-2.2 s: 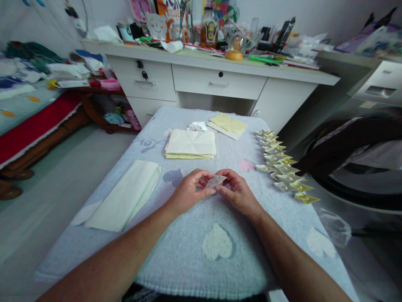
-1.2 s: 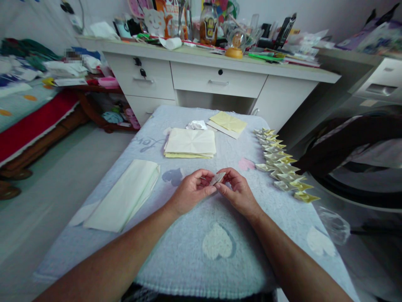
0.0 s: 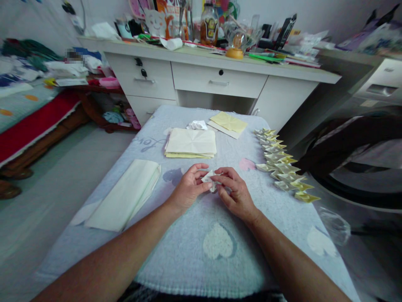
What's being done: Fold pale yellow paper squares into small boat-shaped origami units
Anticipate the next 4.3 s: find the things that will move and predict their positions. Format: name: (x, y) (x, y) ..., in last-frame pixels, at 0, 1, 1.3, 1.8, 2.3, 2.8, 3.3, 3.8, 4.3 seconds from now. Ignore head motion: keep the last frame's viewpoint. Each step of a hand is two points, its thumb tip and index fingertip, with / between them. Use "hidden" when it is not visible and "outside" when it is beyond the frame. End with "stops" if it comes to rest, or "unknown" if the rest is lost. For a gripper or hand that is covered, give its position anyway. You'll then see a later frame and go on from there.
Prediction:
small folded pale paper piece: (210, 180) (212, 193) (210, 195) (209, 193) (211, 192) (208, 194) (209, 195) (208, 192) (209, 191)
left hand: (214, 184)/(208, 168) (214, 184)/(212, 186) (213, 182)/(211, 186) (212, 181)/(210, 184) (208, 183)/(208, 181) (205, 199)/(209, 192) (207, 196)/(207, 197) (202, 191)/(204, 195) (204, 191)/(203, 193)
right hand: (219, 189)/(211, 178) (214, 188)/(216, 195) (212, 190)/(213, 194) (215, 196)/(215, 188) (218, 197)/(214, 191) (216, 198)/(211, 193) (212, 198)/(209, 196) (214, 194)/(209, 194) (211, 191)/(212, 193)

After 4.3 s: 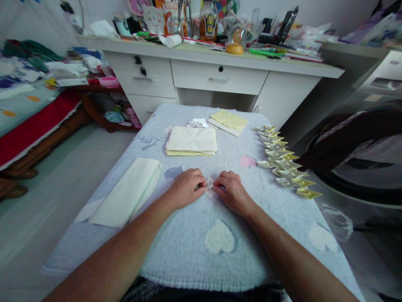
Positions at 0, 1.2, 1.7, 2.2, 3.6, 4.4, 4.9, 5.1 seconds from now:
small folded pale paper piece: (210, 188) (210, 188) (210, 188) (210, 187) (211, 183) stops
left hand: (205, 188)/(205, 190) (204, 184)/(202, 188) (204, 183)/(201, 187) (203, 184)/(202, 183) (212, 181)/(208, 184) stops
right hand: (213, 188)/(214, 190) (215, 183)/(218, 186) (215, 182)/(218, 186) (215, 183)/(219, 186) (217, 181)/(221, 191) (217, 185)/(218, 182) (220, 180)/(218, 181) (219, 179)/(218, 182)

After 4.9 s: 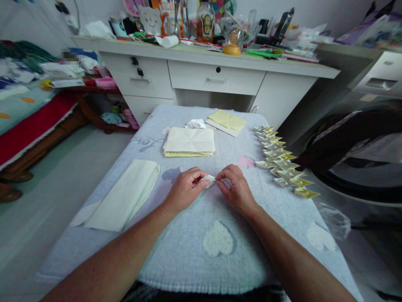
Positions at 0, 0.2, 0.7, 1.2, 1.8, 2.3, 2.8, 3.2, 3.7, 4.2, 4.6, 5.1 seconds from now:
small folded pale paper piece: (209, 180) (210, 182) (211, 180) (212, 181) (213, 181) (214, 180) (216, 185) (217, 185) (215, 189) (212, 181) stops
left hand: (209, 181)/(209, 183) (209, 181)/(209, 184) (209, 179)/(210, 182) (210, 181)/(211, 182) (214, 186)/(208, 184) (210, 181)/(205, 185) (213, 184)/(206, 191) (214, 189)/(210, 186) (214, 187)/(210, 184) (209, 177)/(206, 172) (212, 181)/(211, 181) (207, 185)/(212, 181)
right hand: (218, 181)/(216, 182) (217, 180)/(216, 183) (216, 183)/(217, 180) (215, 183)/(218, 186) (216, 180)/(219, 185) (218, 179)/(219, 185) (215, 183)/(218, 188) (217, 181)/(219, 187) (211, 188)/(215, 192) (215, 184)/(216, 187) (218, 180)/(218, 185) (216, 186)/(215, 189)

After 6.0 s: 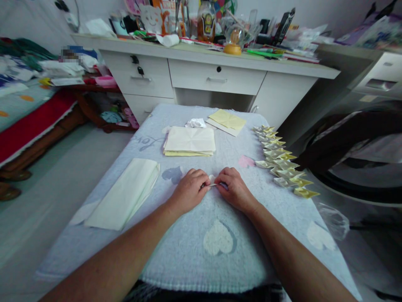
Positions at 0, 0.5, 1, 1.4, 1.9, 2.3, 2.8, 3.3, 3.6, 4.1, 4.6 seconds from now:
left hand: (208, 187)/(209, 188) (206, 181)/(206, 185) (206, 181)/(202, 184) (205, 182)/(206, 179) (202, 179)/(212, 181) (206, 182)/(212, 180) (205, 183)/(213, 180) (206, 189)/(212, 180) (207, 182)/(212, 180) (209, 181)/(211, 174) (210, 182)/(210, 176)
right hand: (219, 186)/(215, 186) (216, 180)/(217, 182) (216, 179)/(219, 182) (216, 180)/(218, 180) (211, 180)/(214, 180) (209, 180)/(214, 179) (218, 179)/(220, 176) (216, 185)/(216, 180) (214, 181)/(215, 181) (214, 181)/(216, 184) (214, 181)/(217, 185)

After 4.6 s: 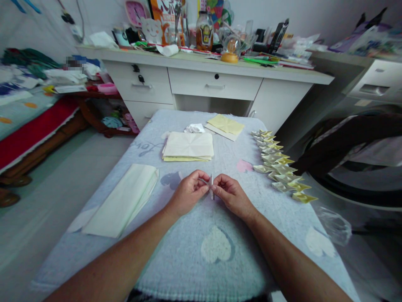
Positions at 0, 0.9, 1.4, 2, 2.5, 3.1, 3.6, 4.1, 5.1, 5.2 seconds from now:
left hand: (208, 187)/(208, 181) (214, 191)/(211, 182) (212, 190)/(212, 181) (208, 184)/(208, 178) (212, 189)/(208, 175) (213, 189)/(212, 188) (212, 189)/(209, 193) (213, 191)/(209, 196) (207, 187)/(211, 185) (207, 189)/(211, 187)
right hand: (212, 186)/(215, 190) (213, 186)/(217, 188) (214, 185)/(217, 181) (220, 190)/(210, 183) (214, 185)/(215, 184) (213, 187)/(216, 187) (212, 187)/(215, 190) (211, 186)/(214, 190) (219, 193)/(214, 186) (218, 192)/(214, 188)

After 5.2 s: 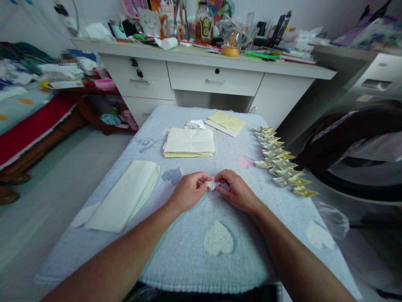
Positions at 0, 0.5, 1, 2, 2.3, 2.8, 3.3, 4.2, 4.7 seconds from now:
small folded pale paper piece: (212, 185) (211, 191) (210, 192) (208, 191) stops
left hand: (209, 185)/(212, 182) (209, 193)/(211, 191) (209, 191)/(210, 194) (207, 189)/(206, 193) (205, 189)/(205, 193) (204, 189)/(204, 194) (203, 190)/(203, 194) (195, 192)/(203, 190) (202, 191)/(203, 194)
right hand: (219, 188)/(215, 183) (218, 192)/(213, 189) (214, 192)/(210, 191) (212, 192)/(209, 191) stops

